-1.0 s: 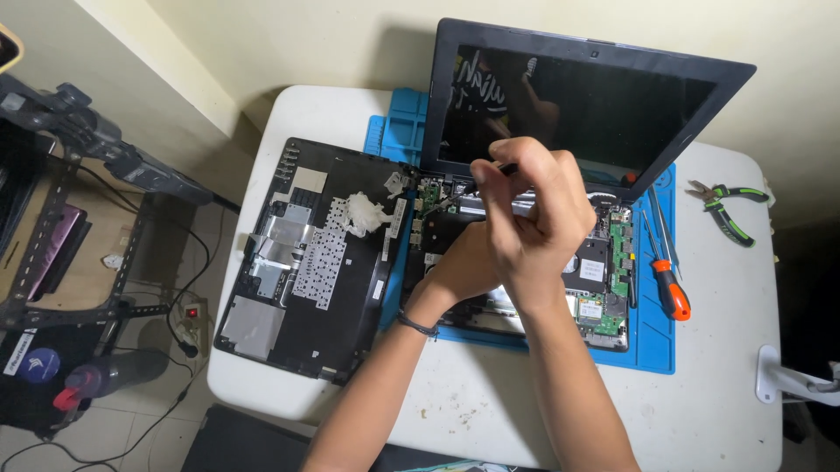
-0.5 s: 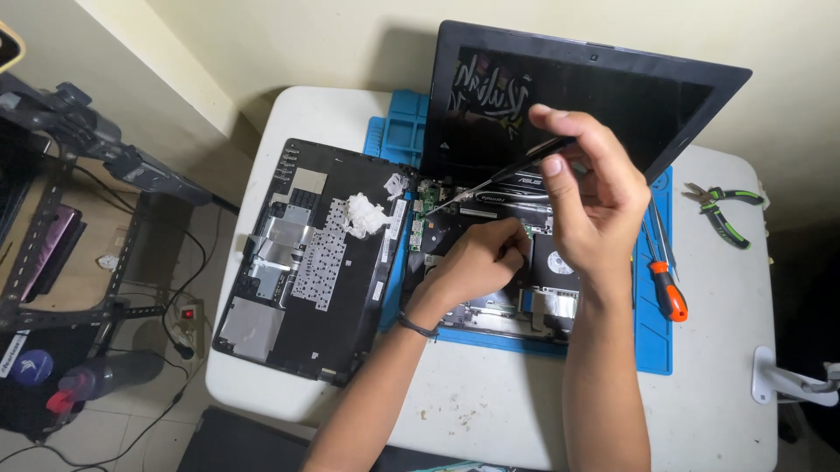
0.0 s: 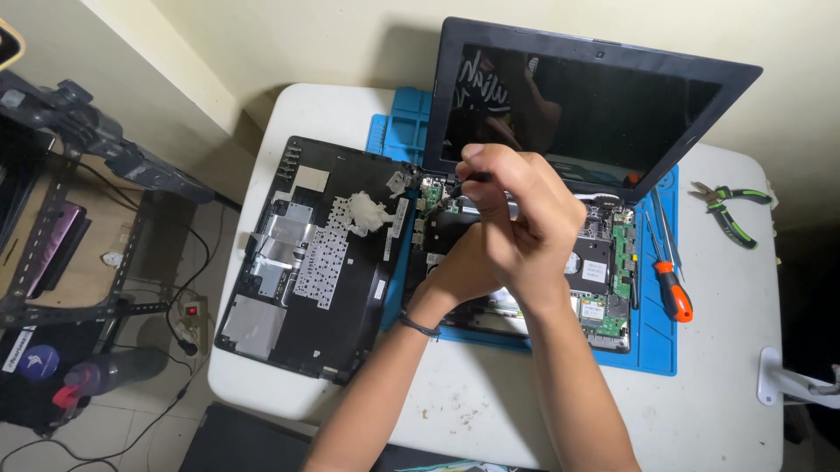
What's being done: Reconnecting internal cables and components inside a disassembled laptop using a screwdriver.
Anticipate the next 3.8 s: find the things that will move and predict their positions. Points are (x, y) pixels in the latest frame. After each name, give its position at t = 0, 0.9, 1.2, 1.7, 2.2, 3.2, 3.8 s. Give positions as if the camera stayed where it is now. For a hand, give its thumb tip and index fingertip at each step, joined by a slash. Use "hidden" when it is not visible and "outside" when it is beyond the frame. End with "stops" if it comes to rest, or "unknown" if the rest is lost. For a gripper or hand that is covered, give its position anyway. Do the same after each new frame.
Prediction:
long black screwdriver with blue cap: (466, 187) (471, 177) (486, 177) (471, 180) (493, 182) (667, 207) (693, 208)
left hand: (522, 245)/(515, 259) (520, 246)/(506, 261) (521, 249)/(503, 257) (515, 248)/(507, 257) (523, 247)/(507, 253) (482, 212)/(493, 212) (492, 228)/(521, 208)
right hand: (467, 174)/(465, 155) (468, 167)/(490, 146) (483, 158)/(522, 139) (490, 159)/(484, 140) (522, 157)/(521, 133) (759, 165)/(766, 170) (800, 171)/(804, 171)

